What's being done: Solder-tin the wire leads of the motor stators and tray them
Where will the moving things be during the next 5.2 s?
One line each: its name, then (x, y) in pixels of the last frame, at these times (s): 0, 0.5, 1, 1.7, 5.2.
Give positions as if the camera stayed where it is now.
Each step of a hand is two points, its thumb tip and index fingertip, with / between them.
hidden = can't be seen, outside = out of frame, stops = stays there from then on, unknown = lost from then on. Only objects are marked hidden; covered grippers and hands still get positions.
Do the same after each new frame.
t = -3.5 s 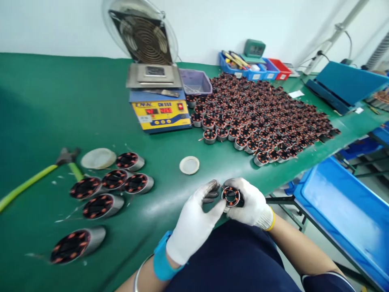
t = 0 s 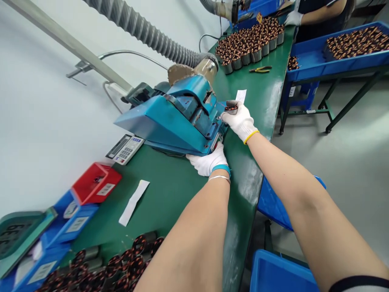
copper-wound motor stator: (231, 108) (213, 98) (216, 99) (213, 98) hidden
right hand: (219, 114)/(226, 104) (207, 107)/(211, 99) (207, 103)/(212, 97) (205, 105)/(211, 98) unknown

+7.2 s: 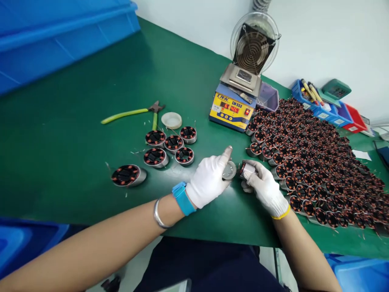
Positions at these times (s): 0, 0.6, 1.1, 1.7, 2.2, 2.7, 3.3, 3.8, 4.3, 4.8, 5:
copper-wound motor stator: (247, 171) (256, 113) (265, 56) (210, 183) (141, 173) stops
copper-wound motor stator: (255, 150) (255, 150) (255, 150) (255, 150) (257, 150) (236, 178) (227, 198) (238, 188) (236, 198) (241, 192) (247, 190)
copper-wound motor stator: (128, 176) (128, 176) (128, 176) (128, 176) (117, 165) (110, 165) stops
left hand: (227, 175)/(229, 148) (233, 165)/(223, 137) (233, 164)/(225, 137) (222, 193)/(214, 166) (156, 180)/(123, 161) (233, 161)/(240, 177) (214, 152)/(219, 178) (229, 175)/(239, 182) (231, 190)/(235, 196) (242, 210)/(235, 188) (217, 178)/(216, 181)

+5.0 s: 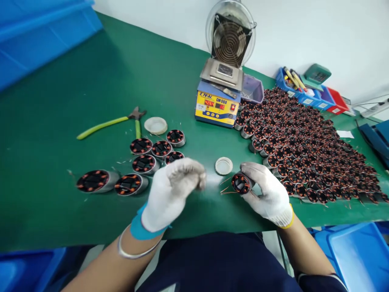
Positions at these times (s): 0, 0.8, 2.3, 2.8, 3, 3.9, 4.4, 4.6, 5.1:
copper-wound motor stator: (241, 183) (242, 170) (241, 41) (239, 40) (236, 47) (204, 179) (209, 175) (199, 181) (168, 193)
left hand: (207, 177)/(209, 180) (226, 173)/(225, 150) (224, 161)/(209, 139) (222, 162)/(210, 141) (223, 162)/(209, 140) (195, 199)/(182, 192) (198, 202)/(184, 192) (194, 202)/(183, 194) (172, 196)/(171, 196)
right hand: (248, 188)/(240, 170) (243, 178)/(238, 161) (236, 45)/(236, 47) (235, 37)/(243, 51) (234, 32)/(239, 52) (197, 191)/(206, 165) (203, 179)/(206, 163) (194, 197)/(201, 170) (198, 184)/(196, 156)

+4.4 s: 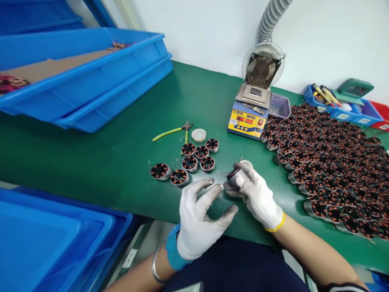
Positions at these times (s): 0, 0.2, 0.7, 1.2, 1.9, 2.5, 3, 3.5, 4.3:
copper-wound motor stator: (237, 178) (227, 183) (202, 190) (187, 181) stops
copper-wound motor stator: (272, 144) (272, 144) (272, 144) (268, 149) (248, 180) (232, 188) (240, 216) (236, 187) (262, 194)
left hand: (228, 200)/(219, 187) (224, 199)/(217, 190) (206, 193)/(205, 192) unknown
right hand: (234, 180)/(234, 168) (223, 195)/(230, 174) (227, 186)/(227, 161) (265, 154)/(262, 144) (261, 185)/(258, 180) (256, 188)/(251, 187) (259, 204)/(252, 206) (312, 193)/(303, 188) (260, 198)/(260, 181)

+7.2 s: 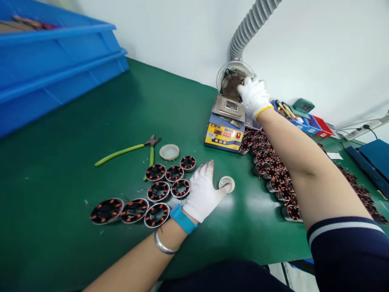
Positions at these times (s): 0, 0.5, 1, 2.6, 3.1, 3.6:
copper-wound motor stator: hidden (243, 87) hidden (177, 207) stops
copper-wound motor stator: hidden hidden hidden (239, 200) (242, 228) (231, 222)
left hand: (227, 183)/(214, 161) (227, 185)/(214, 162) (231, 190)/(217, 163) (238, 204)/(239, 198) (236, 200)/(242, 218) (253, 252)/(243, 215)

